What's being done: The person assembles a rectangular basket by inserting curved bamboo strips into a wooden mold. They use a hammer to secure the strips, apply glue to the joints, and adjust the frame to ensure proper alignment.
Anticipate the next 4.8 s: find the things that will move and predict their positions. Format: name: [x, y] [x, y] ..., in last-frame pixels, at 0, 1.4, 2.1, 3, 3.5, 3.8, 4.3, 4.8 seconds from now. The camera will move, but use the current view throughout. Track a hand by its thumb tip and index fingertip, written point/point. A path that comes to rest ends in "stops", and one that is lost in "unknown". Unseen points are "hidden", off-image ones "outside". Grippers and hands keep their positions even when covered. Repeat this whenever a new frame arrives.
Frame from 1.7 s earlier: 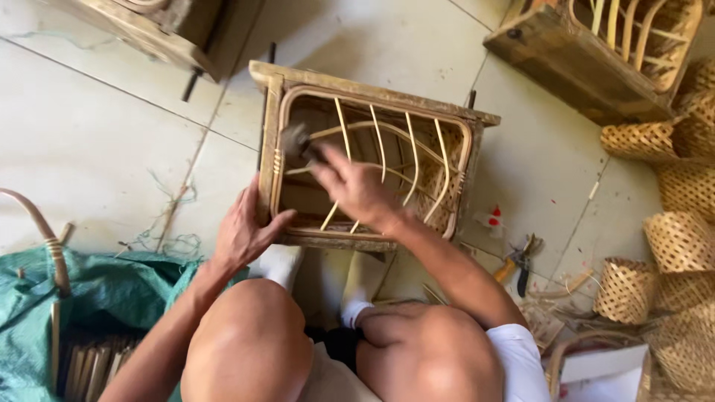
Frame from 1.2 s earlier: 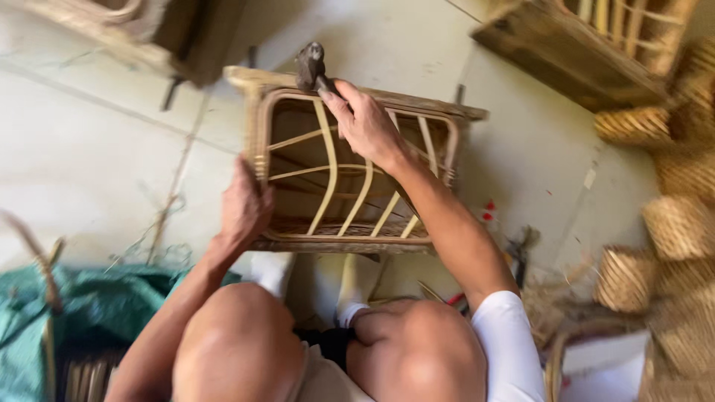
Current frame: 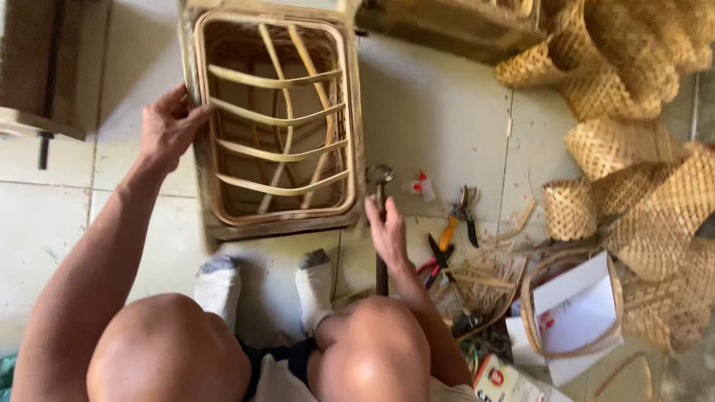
wooden mold with bamboo basket: [274, 117] [282, 126] [285, 131] [279, 130] [282, 131] [277, 130] [284, 138] [289, 134]
hammer: [381, 218] [384, 193] [241, 253] [390, 243] [374, 259] stops
red-handled pliers: [433, 268] [433, 268] [433, 268] [433, 268] [433, 268] [433, 268] [441, 260] [408, 234]
left hand: [211, 106]/[202, 82] [199, 180]/[198, 167] [156, 209]/[188, 197] [252, 243]/[233, 212] [247, 246]/[229, 216] [246, 244]/[230, 213] [209, 213]/[203, 204] [207, 222]/[191, 197]
right hand: [369, 200]/[374, 205] [374, 176]/[372, 186] [245, 260]/[228, 231] [385, 242]/[394, 233] [400, 256]/[404, 249] [448, 264]/[456, 250] [420, 263]/[453, 257] [406, 260]/[410, 263]

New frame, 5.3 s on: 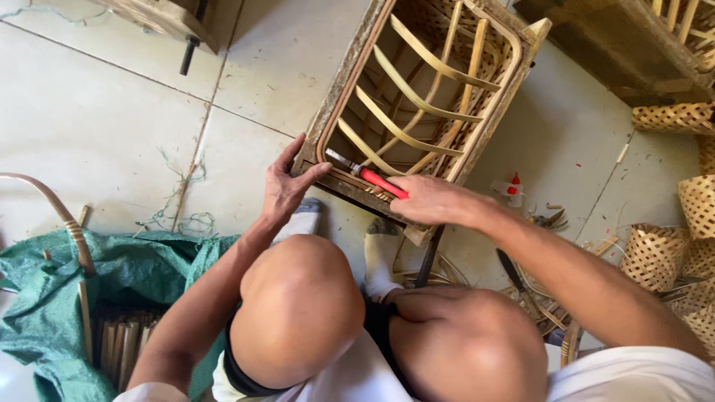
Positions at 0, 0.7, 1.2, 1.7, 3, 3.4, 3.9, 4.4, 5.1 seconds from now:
wooden mold with bamboo basket: [422, 100] [420, 103] [425, 104] [416, 96] [412, 121] [409, 122] [407, 124] [399, 119] [416, 109]
red-handled pliers: [371, 176] [359, 168] [356, 169] [368, 157] [458, 201] [465, 216] [456, 215] [499, 179] [378, 136]
left hand: [326, 166]/[304, 135] [329, 167]/[308, 136] [329, 172]/[308, 141] [324, 158]/[315, 117] [346, 202]/[348, 165] [367, 215]/[390, 196] [361, 206]/[400, 201] [294, 154]/[289, 130] [326, 131]/[318, 102]
right hand: [397, 207]/[392, 197] [388, 191]/[398, 190] [390, 190]/[407, 191] [408, 163]/[385, 158] [499, 224]/[472, 198] [503, 232]/[472, 210] [485, 229]/[485, 226] [526, 221]/[502, 190] [401, 173]/[383, 157]

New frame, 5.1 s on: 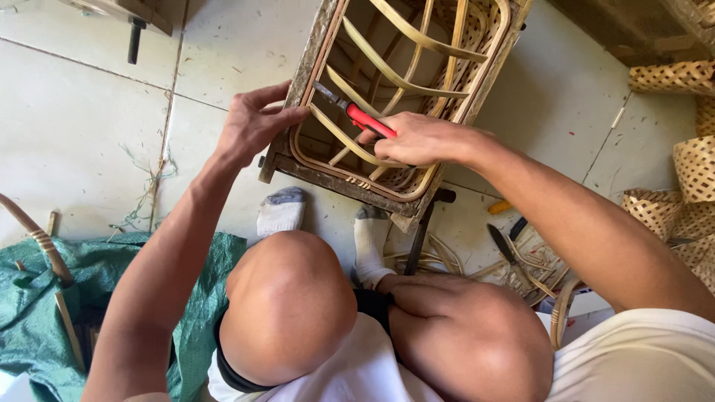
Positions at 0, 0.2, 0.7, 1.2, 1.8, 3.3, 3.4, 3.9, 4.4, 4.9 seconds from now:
wooden mold with bamboo basket: [397, 84] [398, 81] [397, 81] [398, 77] [394, 83] [375, 111] stops
red-handled pliers: [357, 115] [356, 111] [348, 112] [444, 96] outside hidden hidden [408, 183] [492, 284] [492, 284]
dark-bladed knife: [512, 259] [512, 259] [512, 259] [512, 259] [512, 259] [512, 259] [512, 259] [512, 259] [479, 207] [491, 265]
bound rattan hoop: [39, 237] [39, 237] [39, 237] [39, 237] [39, 237] [39, 237] [39, 237] [134, 207] [228, 177] [323, 147]
left hand: [303, 112]/[293, 81] [308, 111]/[300, 76] [309, 112]/[301, 79] [301, 82]/[300, 69] outside [99, 187]/[89, 185] [29, 206]/outside [38, 133]/[20, 131] [238, 52]/[258, 63] outside/[204, 18]
right hand: [385, 154]/[366, 138] [384, 154]/[366, 140] [386, 146]/[372, 148] [409, 148]/[392, 128] [425, 21]/[406, 22] [405, 147]/[411, 118] [392, 170]/[398, 144] [390, 176]/[397, 166] [466, 203]/[466, 202] [475, 264]/[484, 258]

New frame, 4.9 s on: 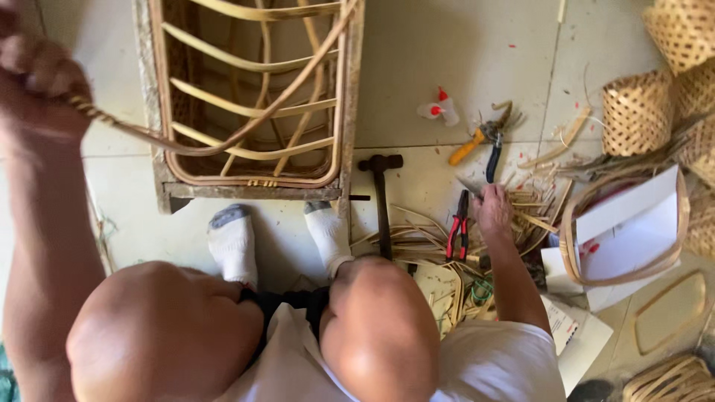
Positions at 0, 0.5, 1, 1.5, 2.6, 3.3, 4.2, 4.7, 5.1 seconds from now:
dark-bladed knife: [486, 198] [440, 191] [294, 189] [321, 193] [324, 213] [345, 210] [427, 223] [481, 177] [481, 177]
bound rattan hoop: [190, 128] [194, 123] [207, 129] [231, 121] [215, 126] [231, 144] [312, 75] [286, 102] outside
thin rattan sliver: hidden hidden hidden hidden hidden hidden [371, 93] [351, 121] [298, 158]
left hand: outside/[19, 40] [12, 23]/[42, 54] [24, 25]/[74, 28] [251, 173]/[195, 120] [238, 183]/[259, 149] [253, 191]/[264, 161] [318, 133]/[310, 127] [284, 145]/[296, 131] [36, 212]/[24, 197]
right hand: [476, 201]/[484, 193] [437, 177]/[464, 146] [302, 147]/[295, 152] [308, 142]/[292, 127] [295, 184]/[279, 155] [320, 180]/[304, 159] [413, 172]/[410, 166] [351, 122]/[354, 118] [310, 165]/[309, 153]

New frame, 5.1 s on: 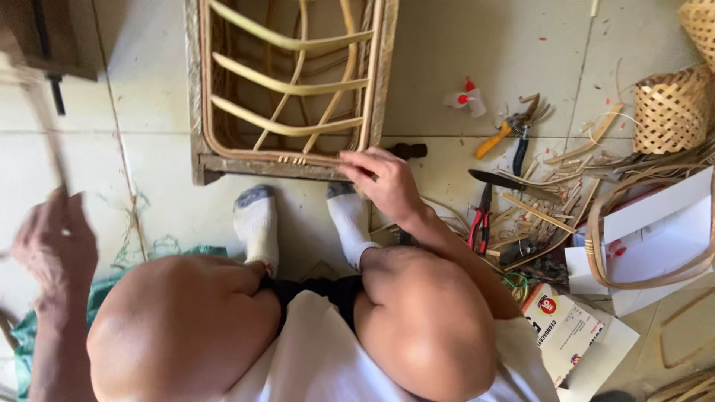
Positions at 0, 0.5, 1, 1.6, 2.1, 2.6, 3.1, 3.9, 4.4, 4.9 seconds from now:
bound rattan hoop: [39, 128] [40, 223] [40, 223] [40, 223] [40, 223] [40, 223] [40, 223] hidden hidden hidden
small glue bottle with red nozzle: [458, 99] [458, 99] [458, 99] [458, 99] [458, 99] [458, 99] [458, 99] [458, 99] [453, 101] [382, 171]
left hand: [82, 205]/[72, 191] [300, 218]/[311, 191] [316, 207]/[322, 180] [317, 204]/[316, 171] [318, 203]/[319, 170] [319, 204]/[308, 177] [321, 201]/[321, 169] [318, 200]/[303, 184] [320, 196]/[308, 185] [314, 201]/[308, 190]
right hand: [344, 169]/[344, 156] [334, 166]/[332, 163] [333, 168]/[332, 164] [351, 169]/[348, 161] [347, 163]/[346, 157] [342, 164]/[347, 158] [357, 156]/[359, 153] [437, 116]/[439, 118] [440, 99]/[455, 99] [382, 183]/[384, 156]

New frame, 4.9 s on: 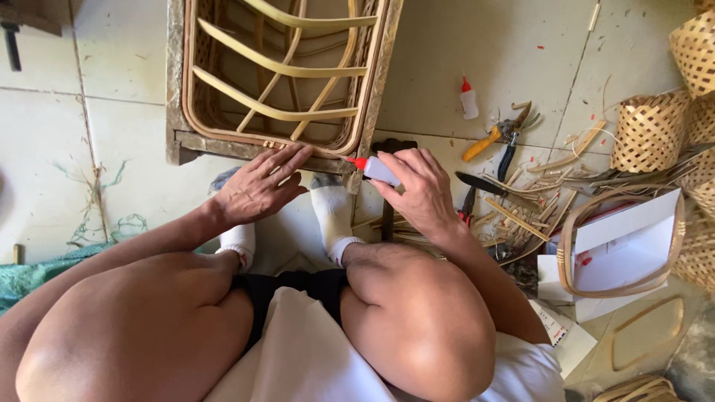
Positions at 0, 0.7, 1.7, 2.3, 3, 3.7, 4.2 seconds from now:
small glue bottle with red nozzle: [378, 169] [364, 166] [428, 102] [409, 102] stops
left hand: [300, 194]/[294, 182] [303, 195]/[299, 188] [304, 194]/[302, 183] [304, 196]/[300, 184] [302, 179]/[322, 153] [297, 179]/[320, 147] [297, 179]/[319, 148]
right hand: [375, 181]/[380, 153] [372, 175]/[372, 157] [418, 109]/[428, 99] [364, 168]/[367, 155] [342, 151]/[336, 149] [343, 145]/[341, 146] [341, 146]/[342, 145]

